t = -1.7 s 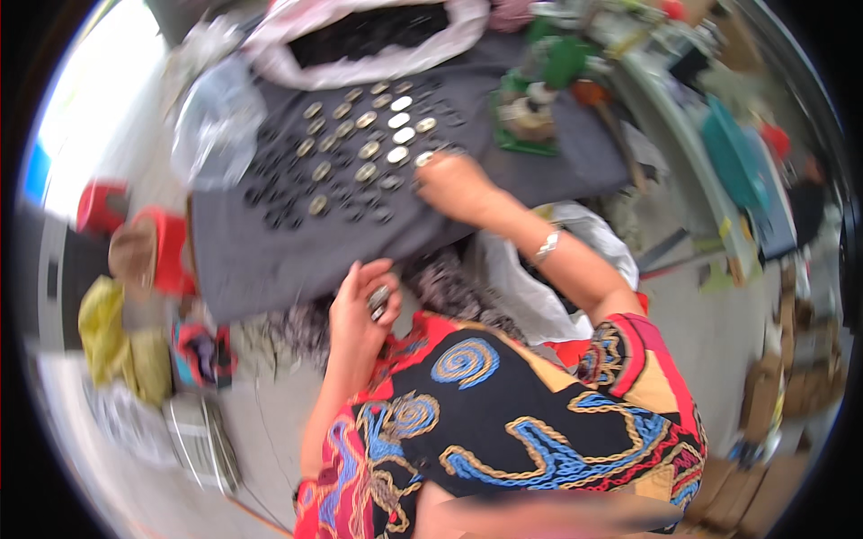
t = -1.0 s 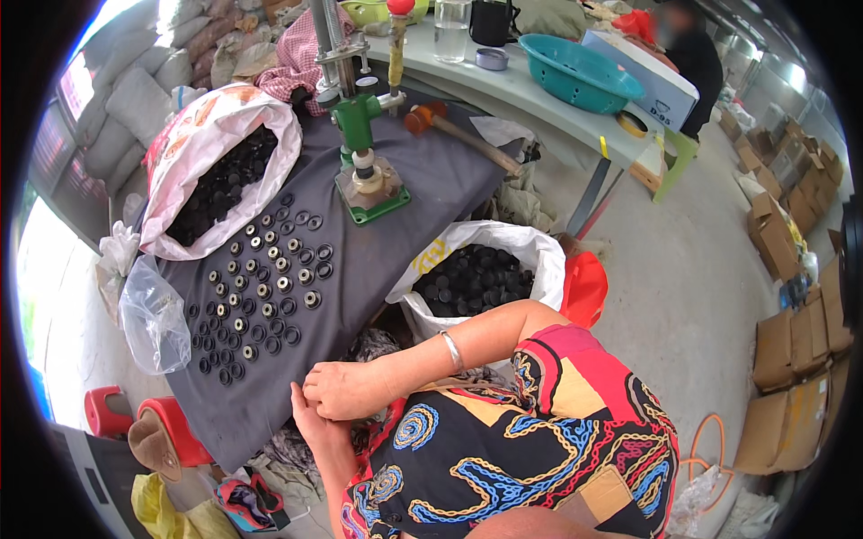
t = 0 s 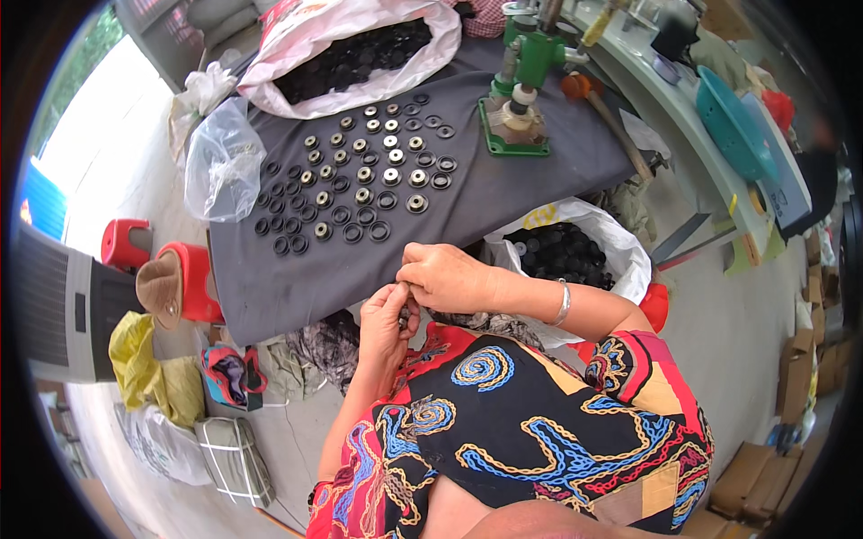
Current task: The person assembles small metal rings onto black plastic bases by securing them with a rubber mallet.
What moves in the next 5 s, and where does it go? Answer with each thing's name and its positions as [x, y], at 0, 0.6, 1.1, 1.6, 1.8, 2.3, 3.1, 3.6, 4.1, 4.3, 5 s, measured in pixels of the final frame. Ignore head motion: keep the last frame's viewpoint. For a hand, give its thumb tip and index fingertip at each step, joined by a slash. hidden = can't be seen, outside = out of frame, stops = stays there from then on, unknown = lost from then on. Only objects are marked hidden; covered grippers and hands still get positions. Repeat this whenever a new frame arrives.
handful of small metal rings: [403, 318] [394, 310] [378, 319] [381, 315] [376, 314] [392, 293] [375, 305] [373, 304] [377, 297] [379, 302] hidden
small metal ring: hidden [396, 254] [454, 128] [457, 126] [447, 127] hidden hidden [448, 133] stops
small metal ring: hidden hidden hidden hidden hidden hidden [405, 152] [460, 103] [441, 114] [440, 118] [450, 109]
left hand: [401, 282]/[409, 296] [390, 279]/[402, 286] [376, 290]/[386, 285] [380, 286]/[391, 281] [376, 287]/[387, 283] [367, 268]/[390, 267] [352, 287]/[376, 282] [357, 287]/[379, 281] [365, 282]/[383, 276] [363, 286]/[384, 279] [356, 265]/[374, 254]
right hand: [413, 285]/[408, 281] [411, 247]/[400, 237] [456, 129]/[452, 120] [459, 129]/[457, 123] [450, 129]/[451, 124] [404, 214]/[394, 205] [414, 162]/[410, 152] [461, 108]/[459, 101] [444, 119]/[439, 111] [442, 120]/[438, 113] [382, 292]/[357, 282]

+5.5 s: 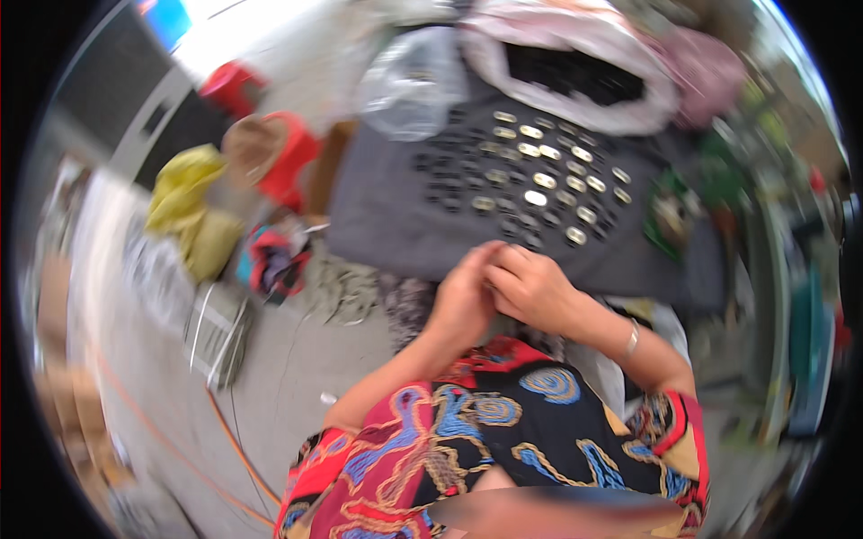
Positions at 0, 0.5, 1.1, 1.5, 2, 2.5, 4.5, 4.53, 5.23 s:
orange-headed mallet with wooden handle: [727, 259] [727, 259] [727, 259] [727, 259] [727, 259] [727, 259] [711, 277] [713, 281] [640, 229]
handful of small metal rings: hidden [504, 290] [498, 284] [503, 285] [494, 276] [619, 169] hidden hidden hidden
small metal ring: hidden [624, 158] [617, 150] [607, 164] stops
left hand: [478, 251]/[506, 249] [486, 261]/[515, 267] [485, 263]/[508, 262] [485, 259]/[515, 260] [479, 255]/[511, 257] [407, 198]/[413, 193] [406, 195]/[408, 191] [408, 194]/[410, 190] [418, 203]/[419, 197]
right hand: [502, 291]/[497, 274] [621, 166]/[619, 155] [616, 162]/[615, 154] [607, 164]/[607, 156] [506, 300]/[505, 286] [619, 175]/[617, 163] [692, 305]/[695, 307] [689, 313]/[694, 312] [627, 233]/[637, 196]

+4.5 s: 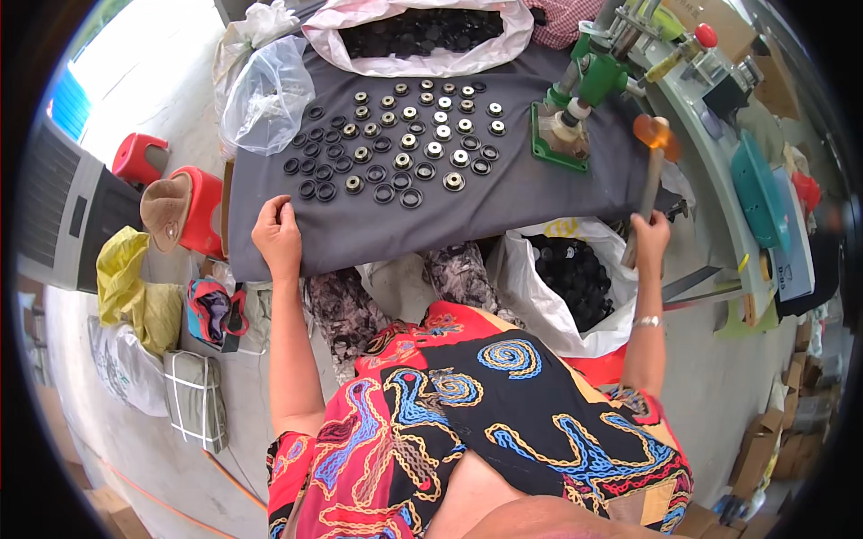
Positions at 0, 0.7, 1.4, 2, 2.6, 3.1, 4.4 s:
orange-headed mallet with wooden handle: [653, 172] [536, 143] [541, 112] [530, 117] [506, 112] [499, 111] [487, 80]
left hand: [285, 204]/[286, 198] [298, 209]/[296, 202] stops
right hand: [637, 213]/[643, 212] [532, 153]/[529, 111] [538, 123]/[539, 83] [532, 131]/[529, 93] [510, 123]/[504, 85] [509, 124]/[502, 85] [492, 91]/[485, 55]

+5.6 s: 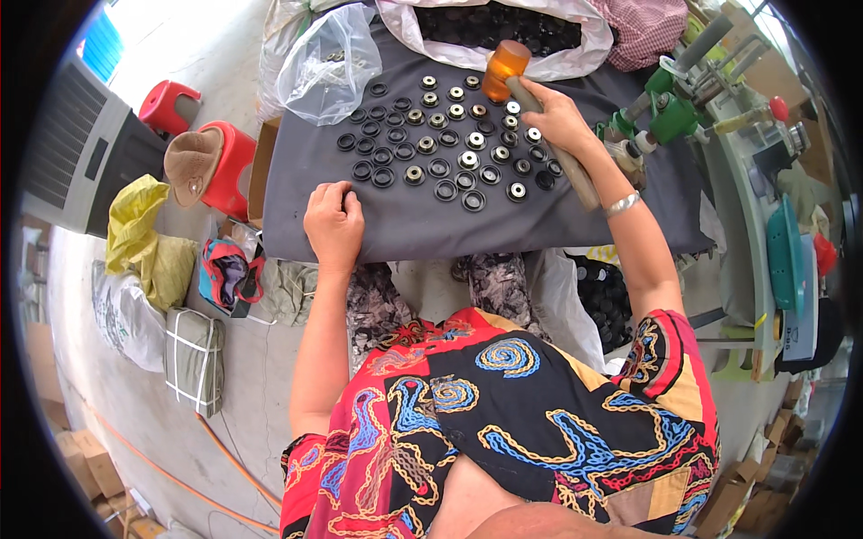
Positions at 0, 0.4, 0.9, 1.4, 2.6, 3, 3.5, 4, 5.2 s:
orange-headed mallet with wooden handle: [531, 109] [547, 124] [540, 112] [509, 85] [462, 87] [469, 104] [470, 103] [472, 133] [522, 115]
right hand: [527, 115]/[521, 78] [541, 132]/[537, 91] [534, 119]/[530, 81] [502, 96]/[496, 62] [461, 91]/[451, 56] [471, 111]/[457, 72] [469, 121]/[455, 77] [471, 143]/[457, 98] [516, 133]/[512, 89]

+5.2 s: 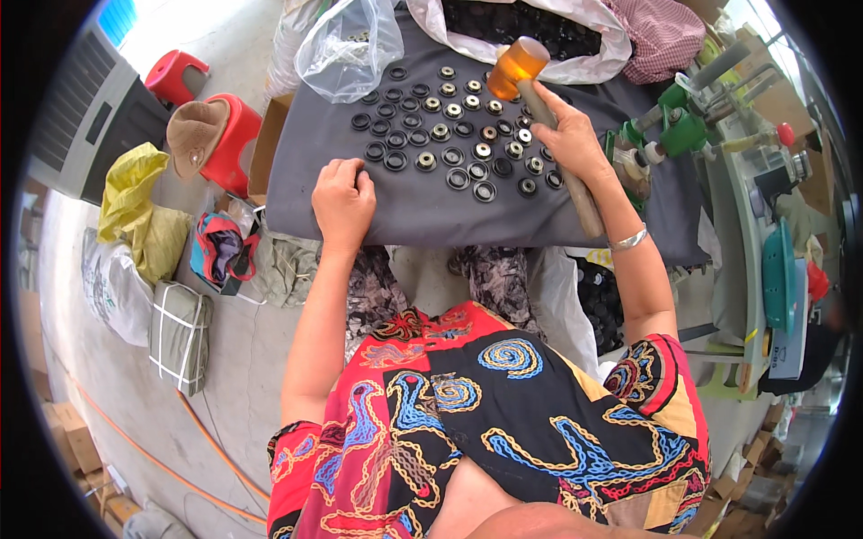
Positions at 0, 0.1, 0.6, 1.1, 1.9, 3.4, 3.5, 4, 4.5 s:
orange-headed mallet with wooden handle: [542, 113] [537, 127] [549, 114] [564, 132] [563, 145] [565, 158] [559, 147] [529, 155] [488, 151]
right hand: [535, 131]/[534, 87] [531, 137]/[530, 97] [543, 123]/[544, 88] [560, 141]/[562, 101] [562, 155]/[560, 112] [559, 168]/[557, 121] [551, 162]/[549, 113] [529, 165]/[524, 118] [490, 162]/[475, 113]

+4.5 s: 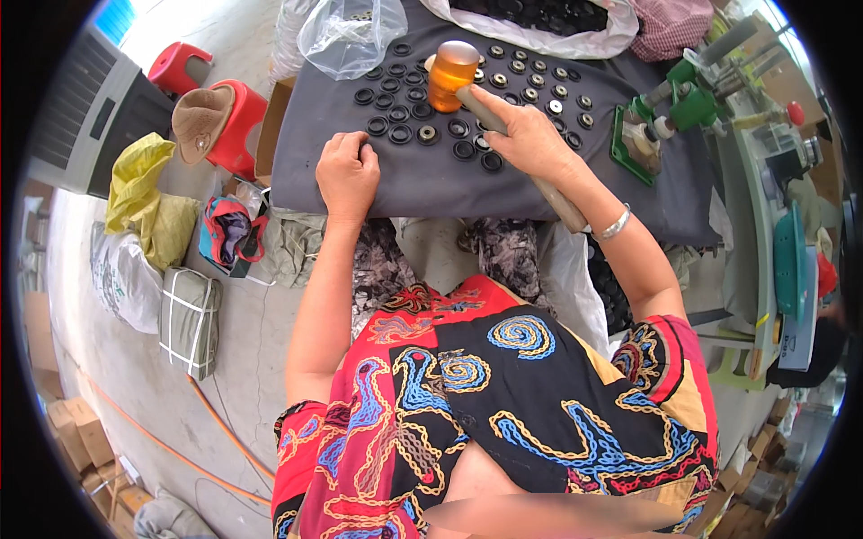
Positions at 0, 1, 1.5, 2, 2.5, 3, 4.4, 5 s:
orange-headed mallet with wooden handle: [492, 121] [500, 96] [515, 87] [542, 140] [498, 132] [472, 152] [604, 158] [593, 141]
right hand: [494, 132]/[477, 84] [495, 105]/[484, 61] [507, 101]/[502, 52] [539, 157]/[529, 104] [501, 156]/[483, 95] [482, 173]/[458, 123] [595, 182]/[598, 129] [583, 158]/[589, 104]

